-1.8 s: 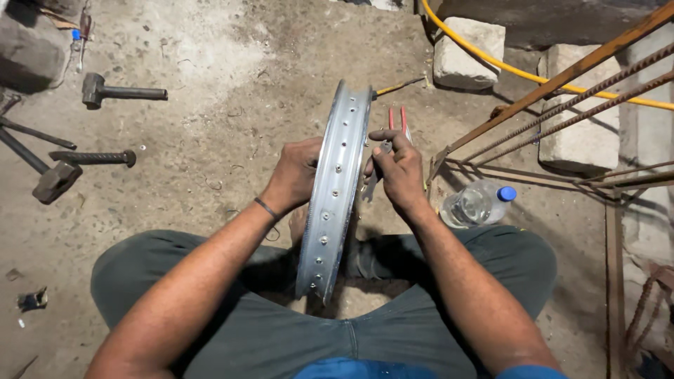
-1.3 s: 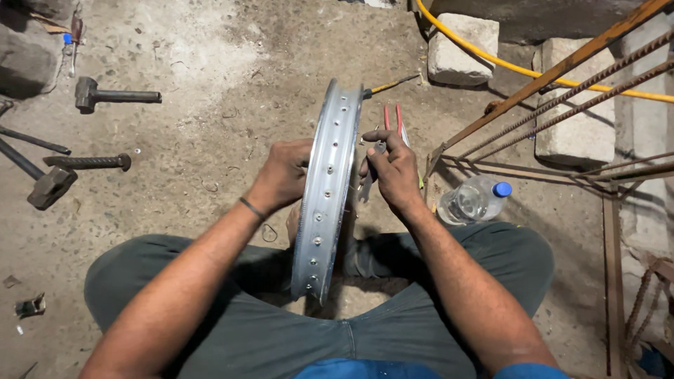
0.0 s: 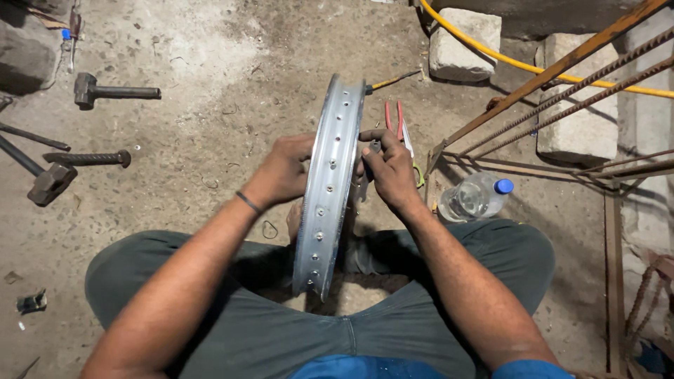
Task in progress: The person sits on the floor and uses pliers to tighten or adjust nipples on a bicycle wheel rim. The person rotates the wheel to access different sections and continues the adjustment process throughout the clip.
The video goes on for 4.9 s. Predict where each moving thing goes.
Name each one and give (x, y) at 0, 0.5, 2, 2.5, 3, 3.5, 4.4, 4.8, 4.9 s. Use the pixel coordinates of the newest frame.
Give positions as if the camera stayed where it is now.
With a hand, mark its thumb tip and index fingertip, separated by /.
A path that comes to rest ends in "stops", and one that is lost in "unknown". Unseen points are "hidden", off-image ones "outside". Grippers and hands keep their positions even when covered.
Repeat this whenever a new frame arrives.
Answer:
silver spoked wheel rim: (330, 186) (329, 183) (333, 170) (333, 168) (330, 180) (327, 180) (324, 180) (328, 178) (330, 180)
small flat metal spoke wrench: (369, 168) (367, 172) hidden (369, 145) (376, 144) (383, 143) hidden hidden hidden
left hand: (336, 171)/(338, 152) (335, 169)/(335, 155) (311, 136)/(315, 128) (329, 173)/(334, 171) (334, 176)/(339, 167) (340, 176)/(339, 178) (337, 176)/(343, 177) (343, 175)/(342, 176) (345, 177)/(345, 176)
right hand: (365, 148)/(361, 138) (365, 150)/(361, 137) (383, 146)/(388, 141) (381, 125)/(371, 136) (355, 212)/(346, 208) (377, 151)/(377, 140) (351, 214)/(342, 208) (379, 170)/(380, 167) (378, 193)/(373, 189)

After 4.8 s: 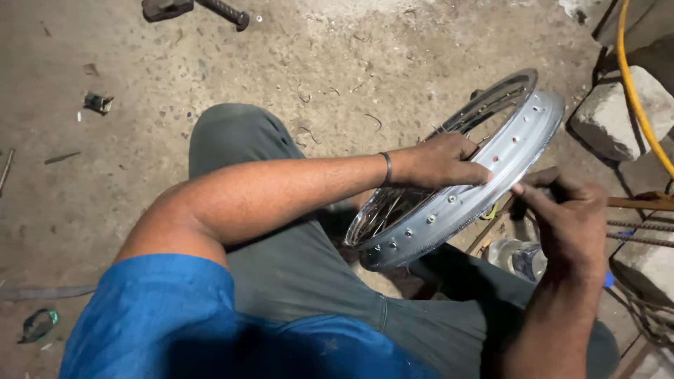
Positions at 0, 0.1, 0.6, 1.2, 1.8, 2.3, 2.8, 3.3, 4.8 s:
silver spoked wheel rim: (455, 171) (454, 173) (457, 173) (460, 169) (447, 143) (439, 179) (441, 169) stops
left hand: (485, 179)/(471, 178) (486, 182)/(474, 178) (490, 180)/(480, 178) (495, 168)/(489, 162) (498, 82)/(484, 106) (482, 127)/(490, 120) (487, 111)/(494, 107) (483, 116)/(488, 110) (478, 111)/(480, 108)
right hand: (515, 195)/(518, 192) (496, 214)/(492, 208) (472, 221)/(466, 198) (552, 173)/(548, 174) (387, 229)/(405, 230) (422, 239)/(421, 226) (419, 234)/(409, 218) (419, 235)/(412, 222) (414, 235)/(410, 224)

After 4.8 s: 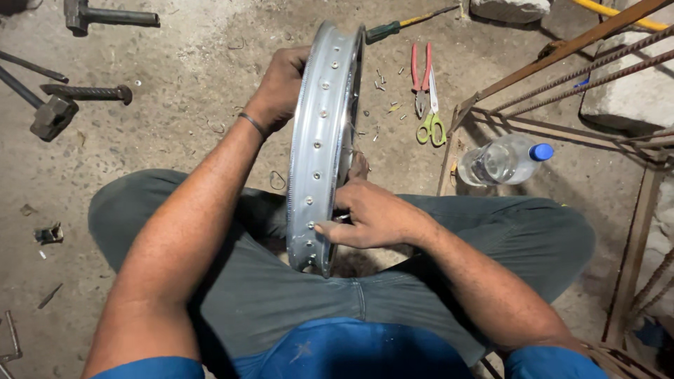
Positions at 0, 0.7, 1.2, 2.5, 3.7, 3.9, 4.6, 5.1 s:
left hand: (336, 78)/(338, 74) (340, 82)/(341, 74) (339, 81)/(340, 73) (323, 65)/(327, 57) stops
right hand: (322, 232)/(322, 220) (322, 231)/(320, 219) (321, 230)/(317, 217) (321, 231)/(315, 219) (321, 231)/(332, 205) (327, 232)/(344, 199) (343, 188)/(359, 169) (343, 191)/(356, 170)

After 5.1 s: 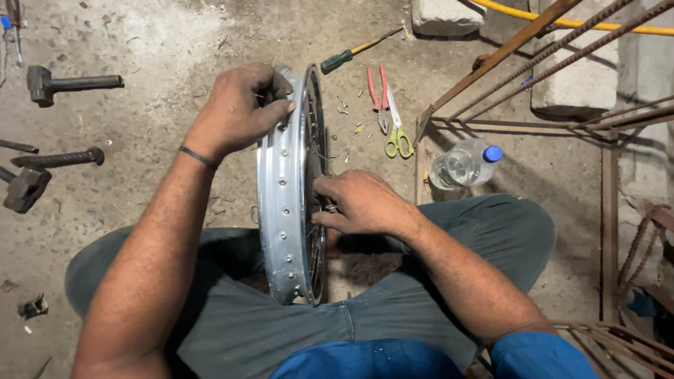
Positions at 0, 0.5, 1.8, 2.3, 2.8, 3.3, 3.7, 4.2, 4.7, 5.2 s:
silver spoked wheel rim: (293, 185) (293, 186) (293, 189) (294, 193) (297, 186) (293, 187) (292, 192) (293, 192) (294, 195) (288, 201)
left hand: (284, 108)/(282, 99) (285, 108)/(285, 98) (286, 107)/(284, 97) (286, 111)/(285, 98) (283, 107)/(282, 94) (284, 106)/(282, 95) (283, 109)/(283, 95) (285, 107)/(279, 97) (285, 110)/(281, 102) (308, 115)/(304, 104)
right hand: (318, 221)/(327, 199) (318, 221)/(329, 201) (318, 219)/(329, 201) (319, 220)/(328, 202) (318, 218)/(329, 200) (319, 219)/(326, 200) (319, 219)/(327, 202) (319, 220)/(328, 203) (319, 220)/(328, 202) (339, 148)/(331, 143)

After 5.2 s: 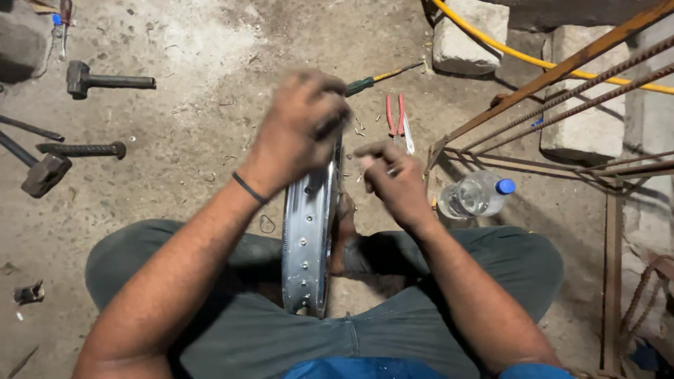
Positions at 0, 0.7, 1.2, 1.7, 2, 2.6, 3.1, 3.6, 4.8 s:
silver spoked wheel rim: (314, 205) (318, 197) (317, 203) (323, 205) (315, 212) (323, 218) (322, 221) (321, 213) (317, 204)
small flat metal spoke wrench: hidden hidden hidden hidden (365, 157) (360, 167) (360, 171) hidden (369, 159)
left hand: (342, 128)/(341, 117) (290, 127)/(297, 114) (322, 142)/(327, 154) (328, 141)/(328, 158) (318, 141)/(319, 153) (323, 155)/(339, 168) (325, 157)/(334, 166) (328, 157)/(340, 169) (314, 156)/(325, 152)
right hand: (365, 161)/(357, 157) (364, 173)/(369, 172) (330, 156)/(330, 144) (362, 141)/(366, 141) (365, 143)/(363, 145) (364, 163)/(360, 161) (367, 175)/(364, 170) (349, 135)/(341, 137) (368, 142)/(362, 138)

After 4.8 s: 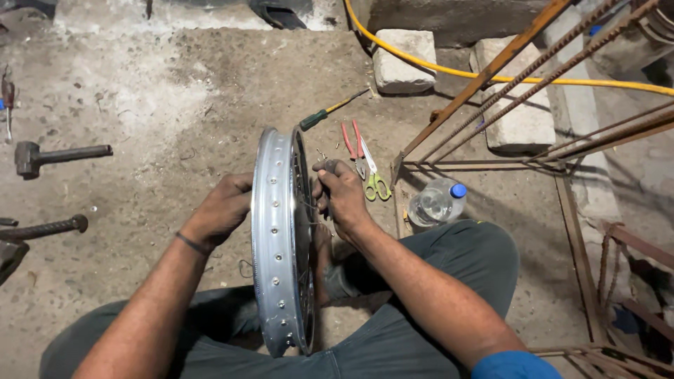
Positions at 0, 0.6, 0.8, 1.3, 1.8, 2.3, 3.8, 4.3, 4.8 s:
small flat metal spoke wrench: (325, 187) (319, 195) (317, 196) (318, 197) (318, 200) (316, 199) stops
left hand: (270, 195)/(281, 189) (280, 194)/(286, 181) (283, 195)/(288, 177) stops
right hand: (321, 172)/(315, 169) (313, 179)/(308, 177) (311, 181)/(306, 179) (309, 183)/(304, 180) (307, 184)/(304, 183) (307, 185)/(303, 184) (303, 190)/(301, 191) stops

